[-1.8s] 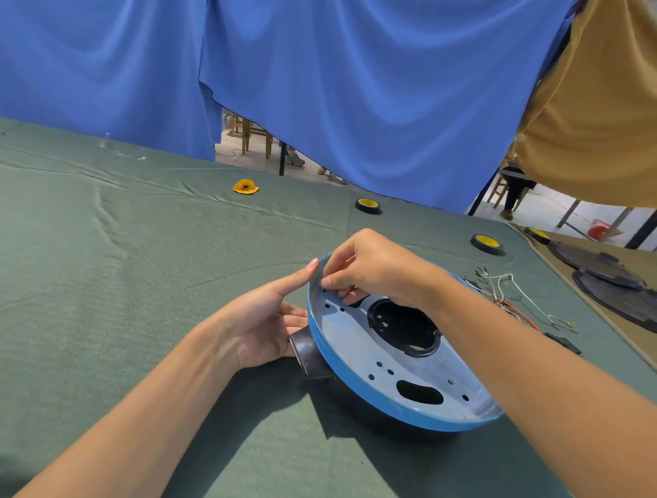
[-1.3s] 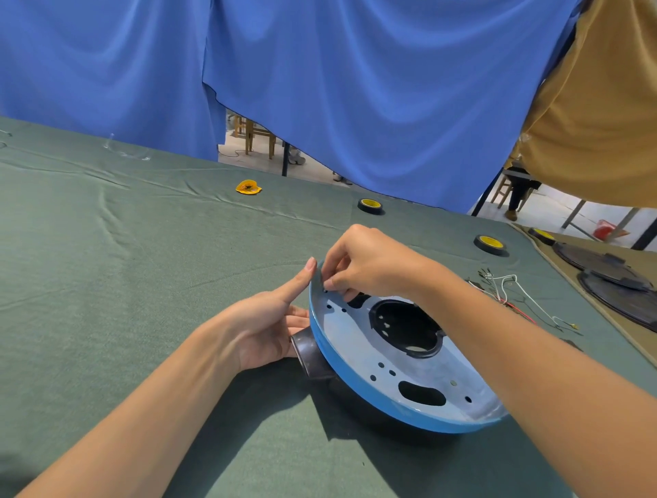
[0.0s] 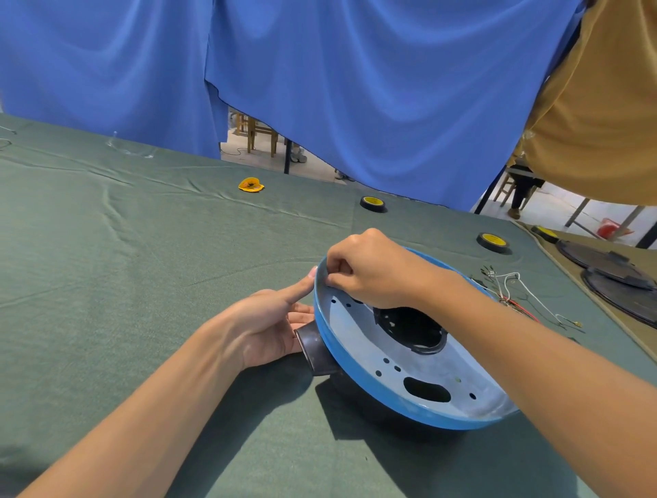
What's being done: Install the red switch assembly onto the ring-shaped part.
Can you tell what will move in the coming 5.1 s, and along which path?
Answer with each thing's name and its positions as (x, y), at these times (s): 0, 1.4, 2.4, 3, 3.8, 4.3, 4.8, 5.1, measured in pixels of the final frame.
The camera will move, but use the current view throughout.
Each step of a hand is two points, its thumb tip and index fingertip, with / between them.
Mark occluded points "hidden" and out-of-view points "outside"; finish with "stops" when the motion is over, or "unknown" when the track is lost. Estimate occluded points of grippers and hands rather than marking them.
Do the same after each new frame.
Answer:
blue round housing with black ring: (413, 337) (404, 324) (413, 332) stops
yellow-handled screwdriver: hidden (526, 364) (391, 243) (365, 232) (348, 231) (344, 230) (347, 232) (354, 237)
left hand: (326, 276)/(335, 306) (342, 273)/(332, 302) (338, 267)/(336, 312) stops
right hand: (323, 273)/(327, 277) (545, 376)/(544, 371) (382, 228)/(394, 211) (351, 218)/(352, 196) (326, 214)/(340, 201) (322, 213)/(338, 199) (323, 217)/(342, 207) (326, 208)/(361, 220)

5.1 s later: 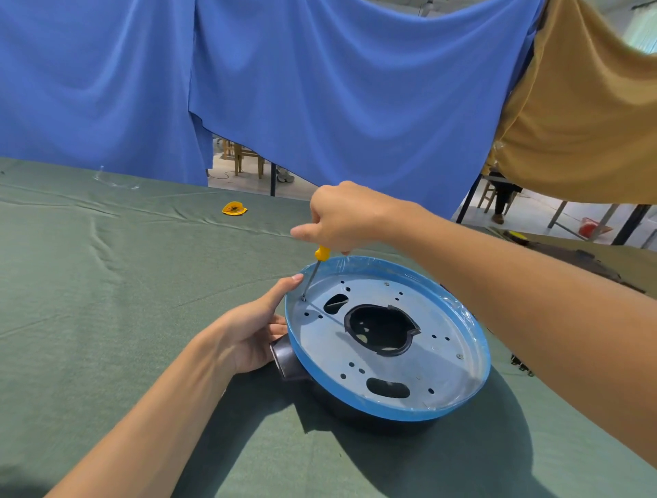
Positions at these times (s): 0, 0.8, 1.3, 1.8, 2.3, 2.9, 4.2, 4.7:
yellow-handled screwdriver: (322, 253) (318, 252) (317, 249) (313, 247) (311, 251) (308, 252) (319, 253) (316, 252)
right hand: (295, 228)/(327, 237) (309, 239)/(323, 238) (324, 219)/(327, 223) (317, 218)/(321, 224) (297, 235)/(318, 234) (303, 241)/(310, 242) (323, 232)/(330, 249) (310, 236)/(322, 246)

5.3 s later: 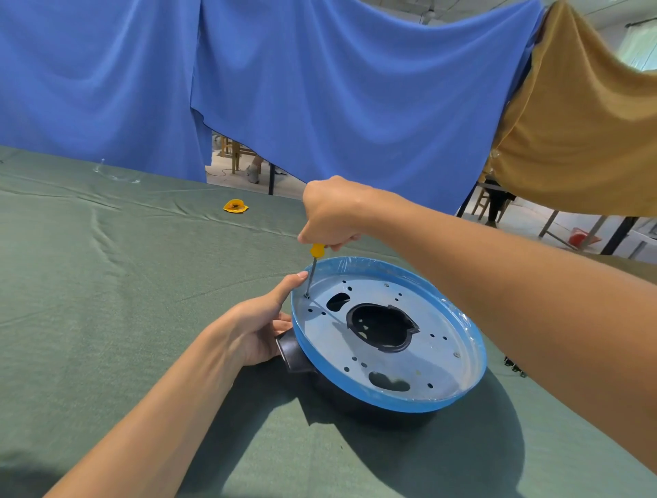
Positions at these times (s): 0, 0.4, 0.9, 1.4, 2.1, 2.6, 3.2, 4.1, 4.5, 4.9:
right hand: (312, 230)/(327, 240) (307, 225)/(319, 225) (298, 220)/(317, 217) (296, 217)/(325, 218) (315, 226)/(307, 222) (317, 229)/(317, 227) (300, 227)/(326, 223) (312, 227)/(311, 221) (305, 229)/(314, 216) (303, 228)/(311, 212)

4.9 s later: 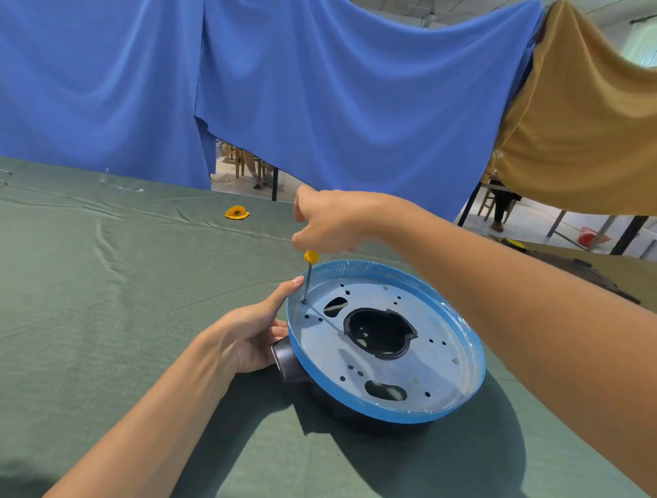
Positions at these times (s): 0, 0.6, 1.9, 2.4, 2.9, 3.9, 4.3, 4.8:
right hand: (298, 235)/(306, 219) (312, 228)/(319, 227) (292, 230)/(313, 222) (283, 245)/(320, 237) (313, 245)/(320, 243) (314, 237)/(318, 240) (307, 238)/(319, 238) (302, 238)/(321, 239)

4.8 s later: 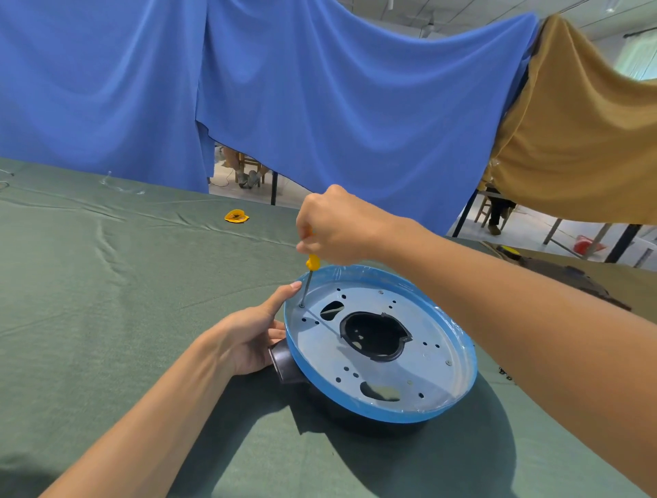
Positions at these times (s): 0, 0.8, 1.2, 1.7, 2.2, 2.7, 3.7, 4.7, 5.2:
yellow-handled screwdriver: (313, 263) (312, 264) (317, 265) (313, 265) (316, 266) (315, 264) (308, 281) (307, 283) (319, 263)
right hand: (300, 241)/(318, 242) (308, 249)/(318, 246) (293, 251)/(326, 250) (306, 251)/(316, 255) (295, 249)/(319, 244) (306, 240)/(321, 251) (303, 268)/(324, 261) (301, 269)/(316, 254) (310, 262)/(323, 268)

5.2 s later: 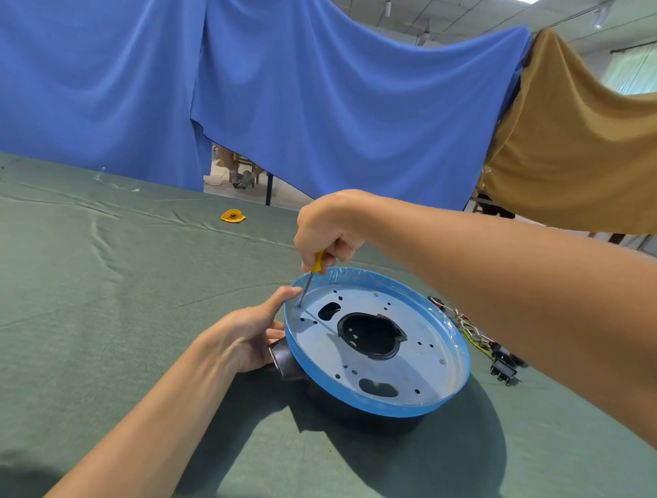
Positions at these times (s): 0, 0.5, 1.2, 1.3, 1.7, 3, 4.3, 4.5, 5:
blue round housing with black ring: (375, 342) (374, 343) (370, 317) (361, 294) (358, 265) (365, 313) (339, 306) (337, 307) (343, 306)
yellow-handled screwdriver: (317, 264) (342, 276) (547, 307) (582, 311) (541, 392) (464, 362) stops
left hand: (310, 296)/(304, 329) (308, 295)/(303, 330) (314, 268)/(314, 280) (314, 242)/(305, 257) (357, 248)/(317, 212) (382, 356)/(371, 321) (281, 284)/(280, 276) (278, 276)/(291, 260) (316, 311)/(313, 300)
right hand: (310, 262)/(322, 269) (326, 266)/(336, 275) (460, 284)/(449, 307) (478, 290)/(467, 312) (435, 361)/(445, 358) (456, 336)/(448, 338) (401, 271)/(400, 275) (374, 271)/(371, 281) (390, 271)/(388, 277)

